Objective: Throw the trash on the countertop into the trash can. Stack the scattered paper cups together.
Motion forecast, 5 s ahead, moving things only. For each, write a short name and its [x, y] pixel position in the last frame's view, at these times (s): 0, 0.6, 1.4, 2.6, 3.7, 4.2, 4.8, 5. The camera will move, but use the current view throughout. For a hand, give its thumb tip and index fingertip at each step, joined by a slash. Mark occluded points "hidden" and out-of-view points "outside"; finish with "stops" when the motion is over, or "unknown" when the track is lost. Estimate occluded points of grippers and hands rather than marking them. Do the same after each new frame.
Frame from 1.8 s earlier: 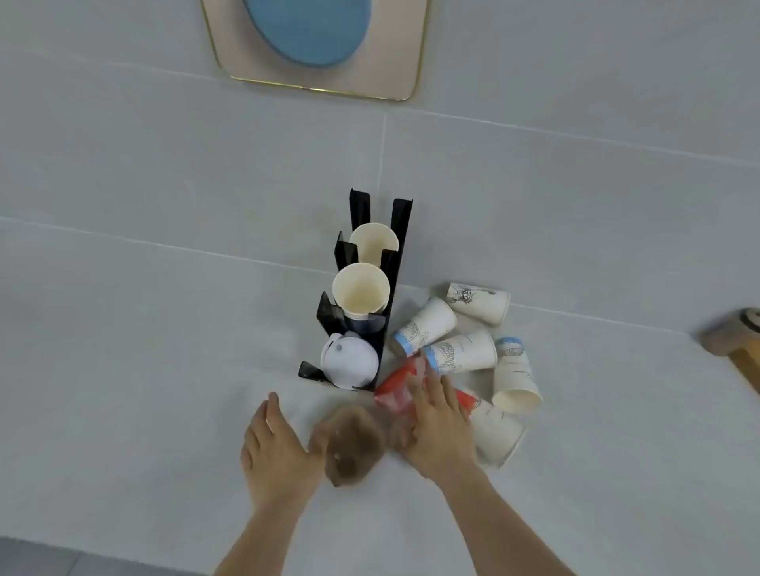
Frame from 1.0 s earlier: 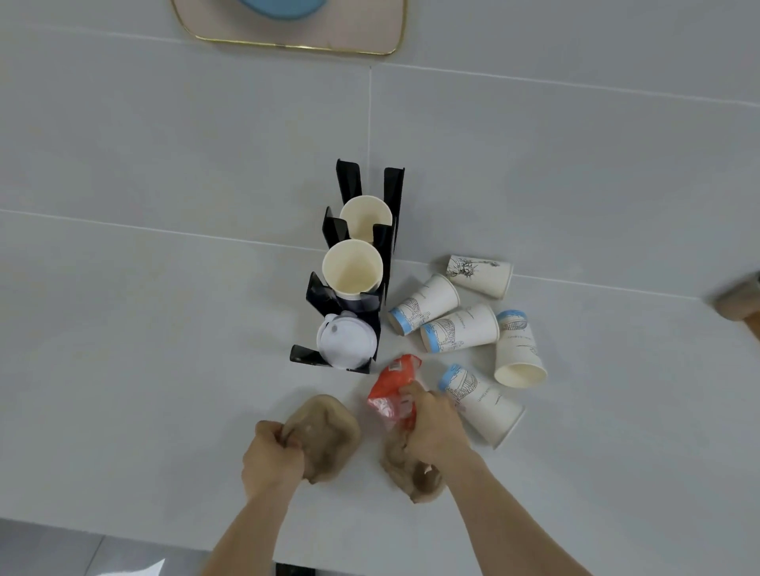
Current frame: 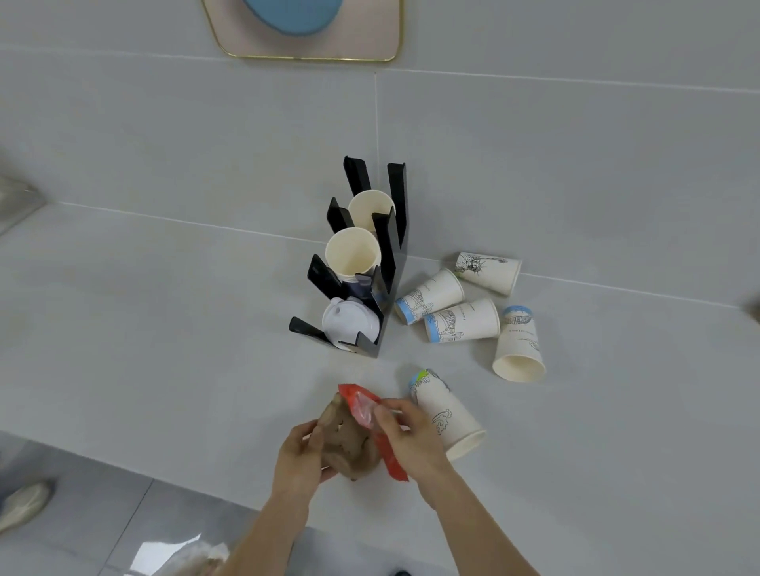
brown pulp cup tray: [344, 449] [102, 505] outside hidden hidden hidden hidden hidden
brown pulp cup tray: [350, 435] outside outside hidden hidden hidden hidden hidden
red plastic wrapper: [370, 422] [163, 467] outside hidden hidden hidden hidden hidden
white paper cup with blue and green base: [449, 414] [449, 414] [449, 414] [449, 414] [458, 415] [473, 360] [442, 360] [447, 356]
white paper cup with blue base: [519, 346] [519, 346] [519, 346] [519, 346] [519, 346] [519, 346] [521, 345] [538, 295]
left hand: [320, 429]/[325, 427] [96, 490]/[112, 479] outside [18, 401]/outside [425, 406]/[474, 357] [491, 387]/[480, 325] [465, 386]/[447, 328] [469, 380]/[446, 323]
right hand: [374, 404]/[376, 407] [180, 444]/[165, 453] outside [71, 396]/[115, 338] [497, 434]/[494, 390] [508, 338]/[501, 342] [561, 349]/[553, 341] [597, 287]/[594, 273]

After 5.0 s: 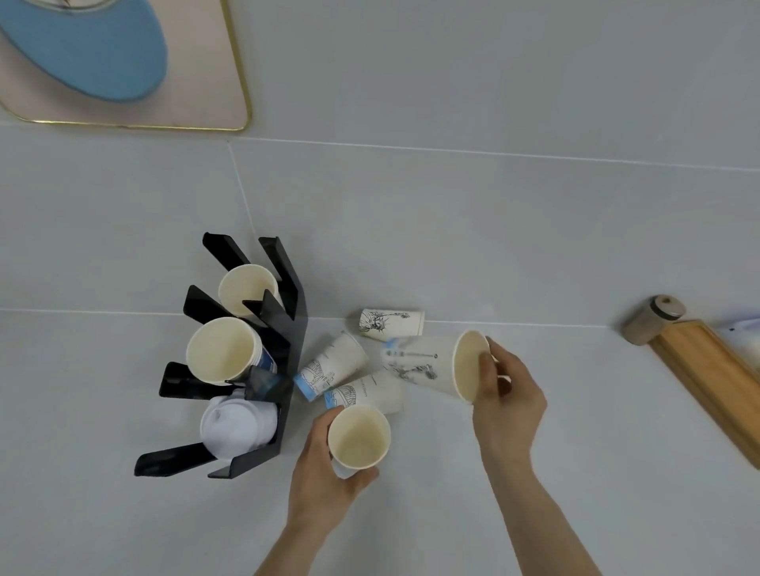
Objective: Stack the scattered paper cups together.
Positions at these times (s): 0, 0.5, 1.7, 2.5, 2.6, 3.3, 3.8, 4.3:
white paper cup with blue and green base: [359, 439] [365, 440] [361, 426] [344, 417] [343, 415] [337, 413] [350, 401] [357, 390]
white paper cup with blue base: [439, 363] [368, 430] hidden hidden hidden hidden hidden hidden
white paper cup with blue base: [368, 392] [368, 392] [365, 419] hidden hidden hidden hidden hidden
white paper cup with blue base: [331, 365] [331, 365] [331, 365] [335, 375] [353, 365] [362, 374] [354, 394] [359, 389]
left hand: [381, 478]/[349, 414] [393, 476]/[350, 393] [398, 453]/[334, 375] [362, 447]/[328, 383] [363, 444]/[329, 380] [365, 432]/[320, 373] [378, 418]/[337, 359] [380, 415]/[343, 356]
right hand: [491, 359]/[486, 343] [402, 407]/[396, 406] [376, 419]/[384, 381] [364, 379]/[364, 383] [376, 363]/[375, 370] [362, 394]/[381, 379] [366, 393]/[371, 367] [408, 343]/[420, 339]

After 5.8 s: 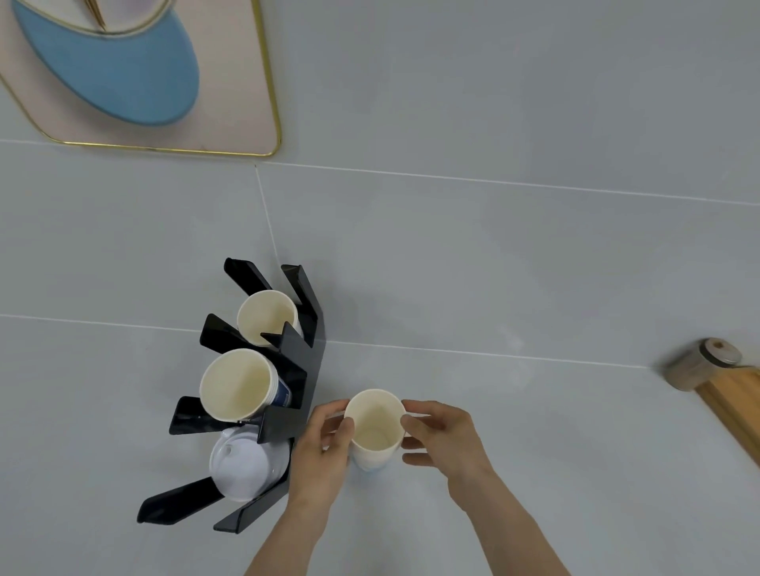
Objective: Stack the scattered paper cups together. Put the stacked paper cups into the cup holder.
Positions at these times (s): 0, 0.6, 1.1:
white paper cup with blue and green base: [374, 451] [384, 378] [239, 259]
white paper cup with black drawing: [375, 422] [394, 327] [273, 186]
left hand: [349, 422]/[355, 407] [361, 327]/[348, 319] [182, 149]/[184, 171]
right hand: [405, 421]/[401, 408] [427, 329]/[422, 320] [286, 168]/[287, 168]

